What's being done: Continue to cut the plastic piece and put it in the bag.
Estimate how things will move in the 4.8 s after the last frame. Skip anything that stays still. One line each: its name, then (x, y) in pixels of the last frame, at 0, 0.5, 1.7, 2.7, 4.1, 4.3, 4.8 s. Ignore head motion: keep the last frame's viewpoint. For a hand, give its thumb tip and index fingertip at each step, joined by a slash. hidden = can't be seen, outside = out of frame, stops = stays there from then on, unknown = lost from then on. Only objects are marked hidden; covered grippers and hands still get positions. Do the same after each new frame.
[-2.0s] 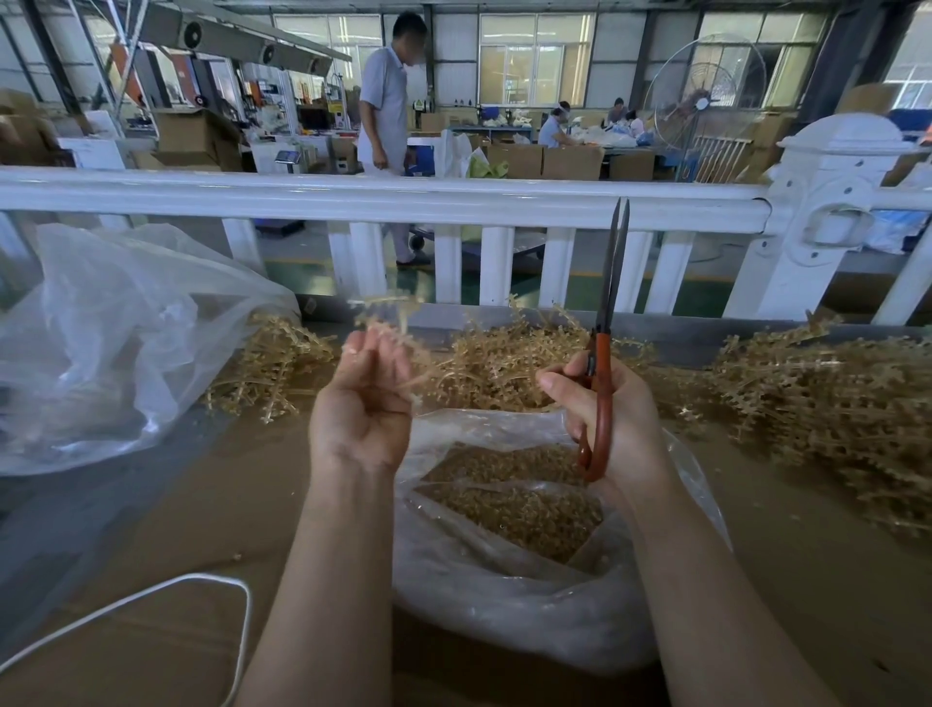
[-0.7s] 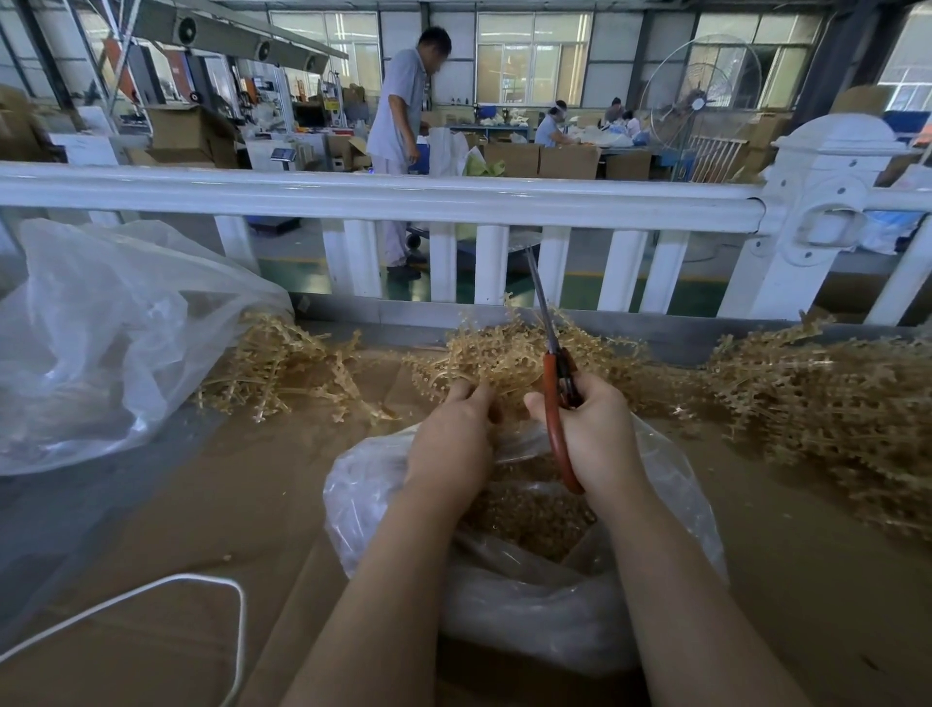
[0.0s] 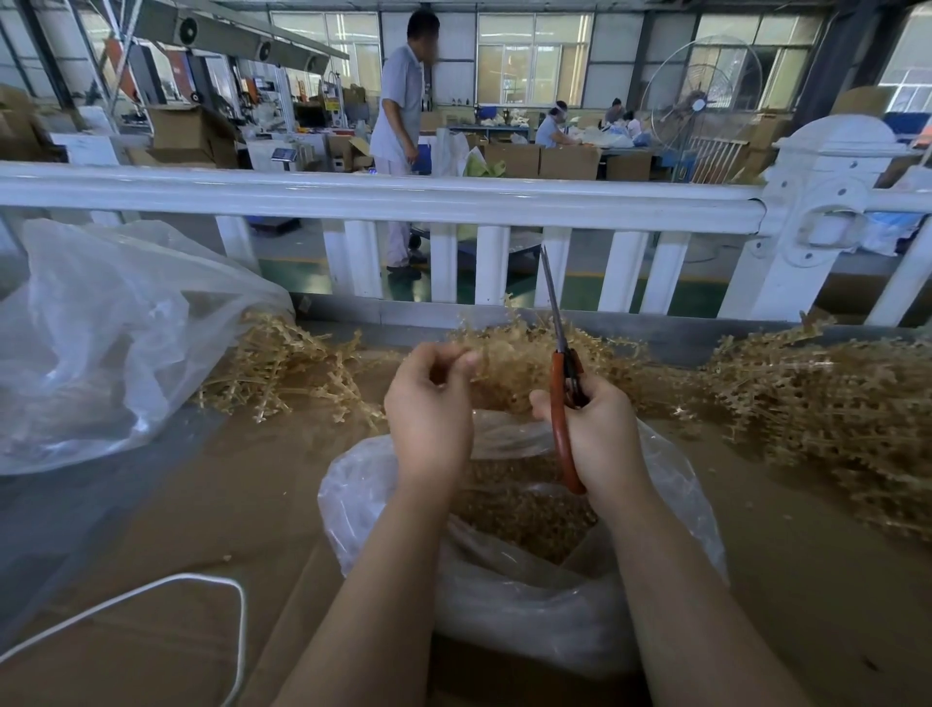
red-handled scissors: (564, 364) (599, 348) (684, 355) (629, 337) (604, 337) (624, 332) (597, 333)
branched golden plastic sprig: (498, 361) (523, 375) (447, 323) (537, 358) (521, 364) (527, 357) (512, 369)
left hand: (467, 353)/(469, 356) (549, 421)/(544, 402) (407, 340)/(431, 335) (472, 374)/(502, 342) (503, 377)/(498, 374) (496, 368)/(489, 347) (485, 341)/(473, 380)
right hand: (530, 389)/(539, 384) (537, 374)/(556, 379) (598, 364)/(623, 366) (600, 334)/(576, 366) (547, 356)/(558, 369) (575, 341)/(566, 361) (532, 371)/(554, 370)

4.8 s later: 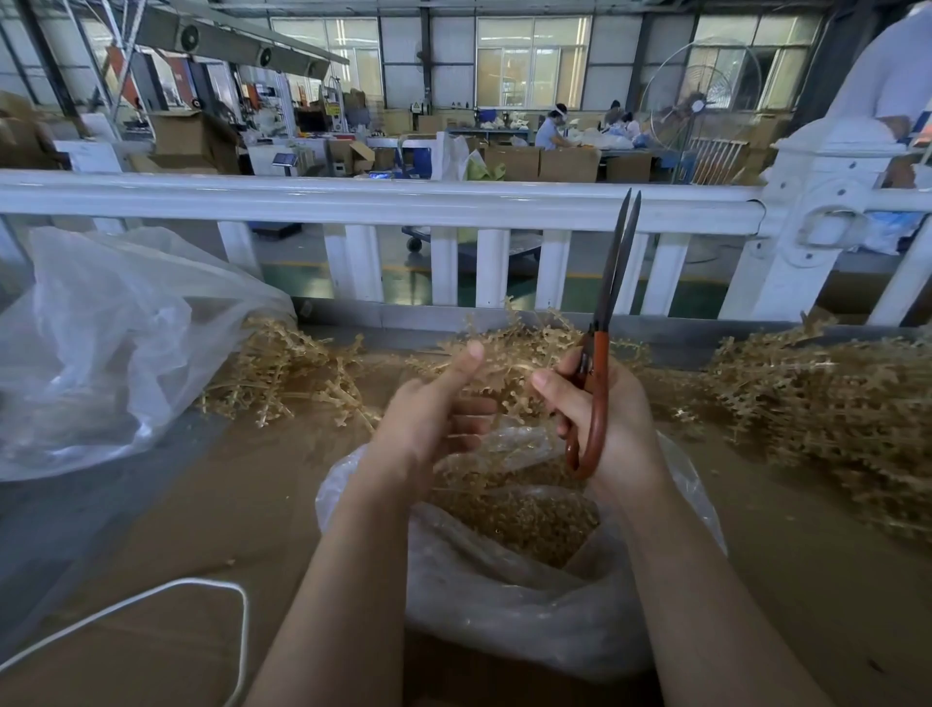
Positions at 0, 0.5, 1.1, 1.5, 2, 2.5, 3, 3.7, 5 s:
red-handled scissors: (597, 335) (583, 337) (547, 368) (517, 388) (511, 389) (511, 388) (517, 384) (576, 343) (528, 382)
branched golden plastic sprig: (513, 372) (496, 367) (429, 329) (407, 322) (412, 321) (413, 320) (405, 331) (491, 357) (462, 376)
left hand: (485, 344)/(474, 383) (530, 424)/(519, 428) (463, 348)/(464, 348) (452, 347)/(449, 339) (463, 356)/(462, 348) (462, 353)/(460, 343) (448, 348)/(442, 338) (526, 389)/(530, 393) (479, 361)/(473, 382)
right hand: (532, 374)/(555, 372) (517, 383)/(541, 379) (499, 386)/(525, 387) (476, 420)/(510, 403) (472, 425)/(508, 402) (474, 424)/(506, 404) (477, 414)/(506, 408) (526, 375)/(540, 374) (488, 410)/(513, 401)

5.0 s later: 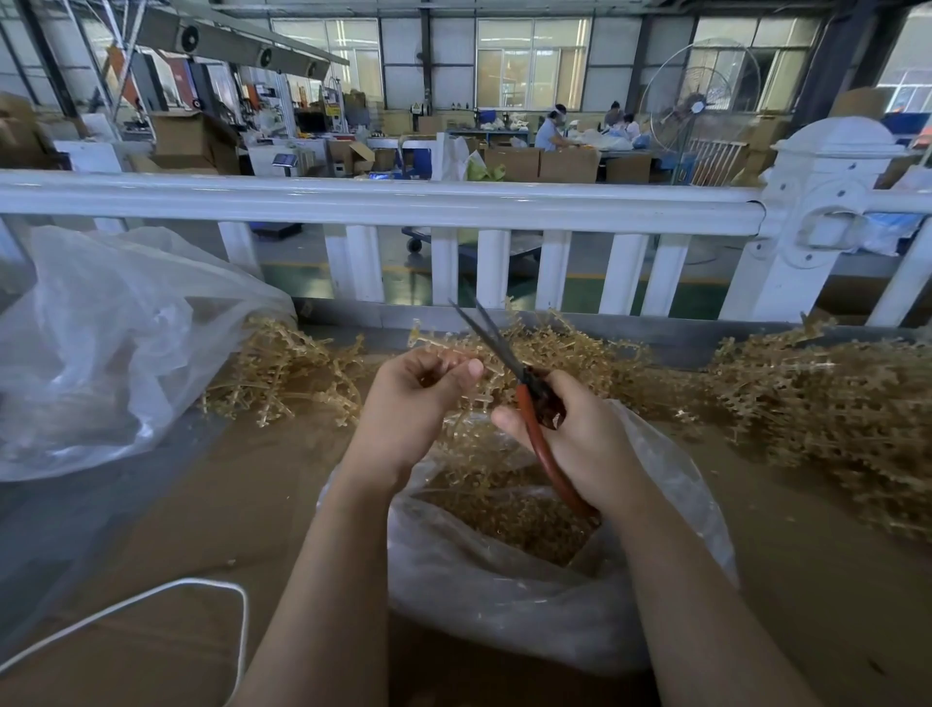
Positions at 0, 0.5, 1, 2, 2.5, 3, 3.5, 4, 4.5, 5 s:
red-handled scissors: (529, 382) (515, 394) stops
branched golden plastic sprig: (463, 376) (450, 382) (447, 384) (450, 397) (449, 396) (451, 395) (454, 398) (455, 402) (460, 410) (461, 411)
left hand: (480, 360)/(474, 381) (460, 361)/(462, 372) (454, 366)/(466, 367) (456, 381)/(467, 373) (448, 361)/(461, 366) (449, 358)/(468, 358) (458, 362)/(478, 358) (458, 366)/(477, 363) (461, 385)/(475, 381) (467, 386)/(477, 383)
right hand: (489, 409)/(514, 401) (481, 430)/(511, 408) (476, 432)/(512, 402) (477, 428)/(512, 400) (478, 430)/(509, 403) (478, 432)/(507, 402) (482, 424)/(514, 397) stops

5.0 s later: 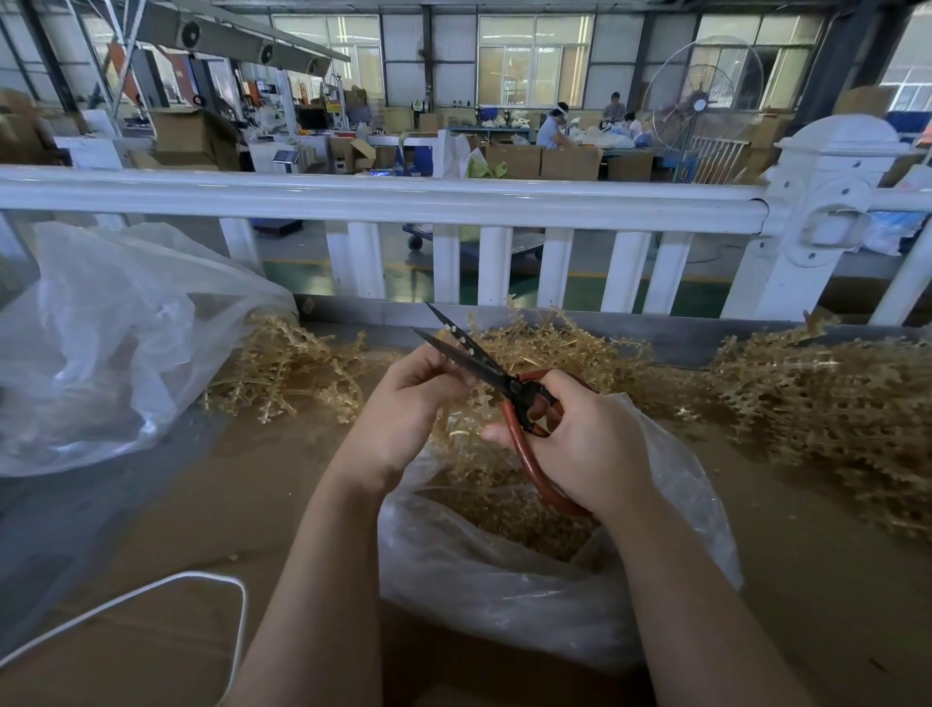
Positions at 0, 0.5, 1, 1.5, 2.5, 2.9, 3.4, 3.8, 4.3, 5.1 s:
left hand: (470, 383)/(479, 380) (470, 384)/(474, 383) (443, 355)/(459, 360) (446, 360)/(463, 364) (451, 353)/(471, 359) (444, 352)/(465, 356) (454, 358)/(459, 362) (449, 361)/(459, 353) (454, 370)/(463, 357) (459, 370)/(472, 373)
right hand: (480, 421)/(512, 392) (481, 427)/(511, 397) (481, 425)/(515, 396) (480, 429)/(508, 397) (479, 428)/(509, 399) (477, 430)/(508, 397) (486, 420)/(517, 397) (488, 424)/(514, 396) (500, 409)/(520, 394) (501, 404)/(519, 392)

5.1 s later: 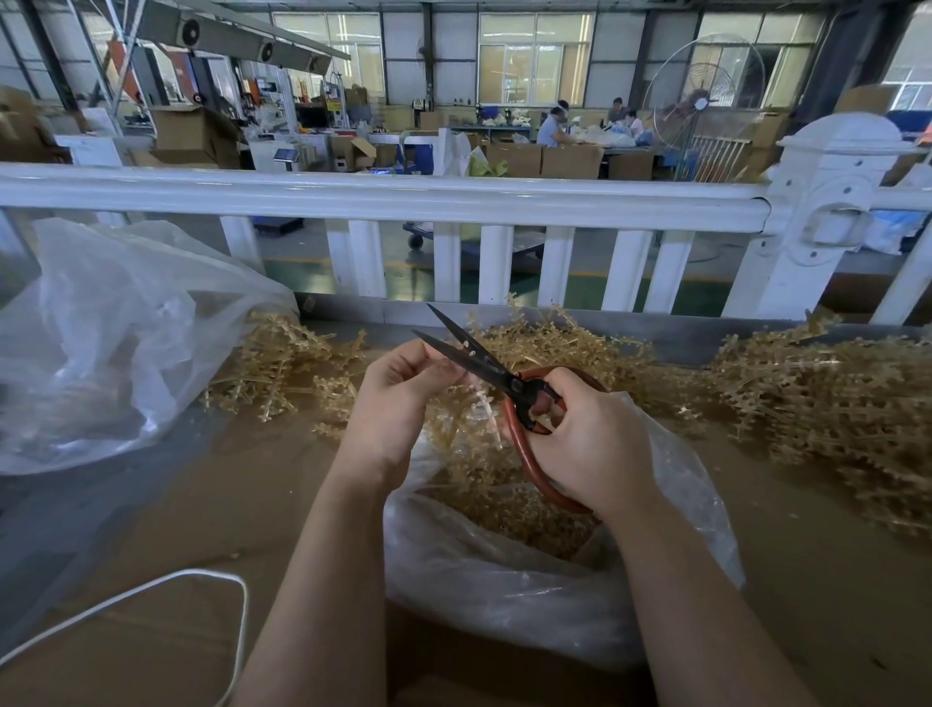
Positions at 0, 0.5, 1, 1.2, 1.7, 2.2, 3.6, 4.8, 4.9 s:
red-handled scissors: (517, 386) (516, 384) (516, 391) (515, 390) (516, 389) (516, 387) (604, 338) (531, 379) (520, 385)
branched golden plastic sprig: (469, 413) (471, 416) (469, 418) (467, 420) (468, 420) (468, 419) (511, 367) (455, 328) (450, 328)
left hand: (460, 369)/(473, 372) (464, 367)/(470, 367) (447, 378)/(470, 368) (451, 380)/(477, 372) (449, 379)/(470, 379) (459, 369)/(472, 379) (538, 397)/(534, 409) (477, 356)/(460, 339) (475, 357)/(457, 344)
right hand: (502, 403)/(520, 391) (507, 403)/(521, 397) (505, 405)/(521, 392) (504, 405)/(524, 392) (507, 404)/(525, 397) (503, 404)/(521, 406) (551, 364)/(552, 369) (487, 411)/(515, 395) (481, 426)/(514, 405)

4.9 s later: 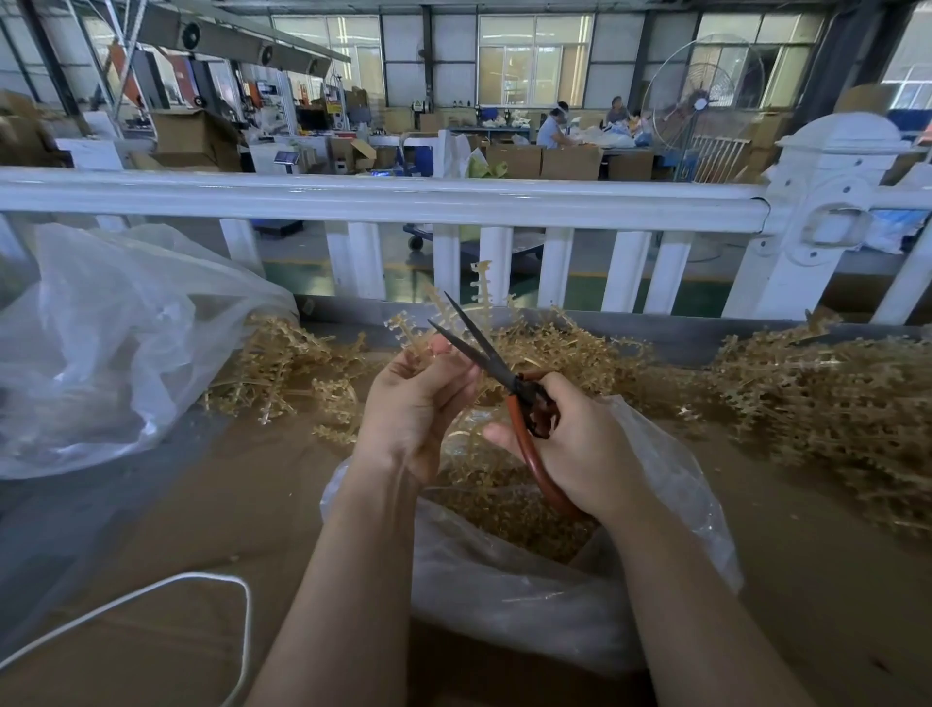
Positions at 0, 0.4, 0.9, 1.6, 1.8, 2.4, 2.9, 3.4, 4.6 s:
red-handled scissors: (520, 386) (519, 384) (519, 384) (521, 383) (521, 383) (521, 385) (550, 361) (543, 365) (518, 387)
branched golden plastic sprig: (450, 329) (446, 328) (441, 328) (446, 329) (445, 330) (445, 330) (480, 346) (485, 353) (445, 347)
left hand: (474, 358)/(457, 346) (467, 359)/(450, 350) (466, 354)/(440, 334) (475, 363)/(441, 336) (473, 360)/(441, 327) (471, 362)/(440, 330) (505, 389)/(484, 368) (493, 363)/(499, 371) (457, 357)/(469, 357)
right hand: (480, 427)/(514, 406) (481, 425)/(524, 399) (482, 421)/(521, 396) (484, 420)/(531, 399) (484, 421)/(532, 403) (484, 420)/(528, 404) (514, 382)/(526, 402) (509, 384)/(524, 397) (482, 422)/(519, 399)

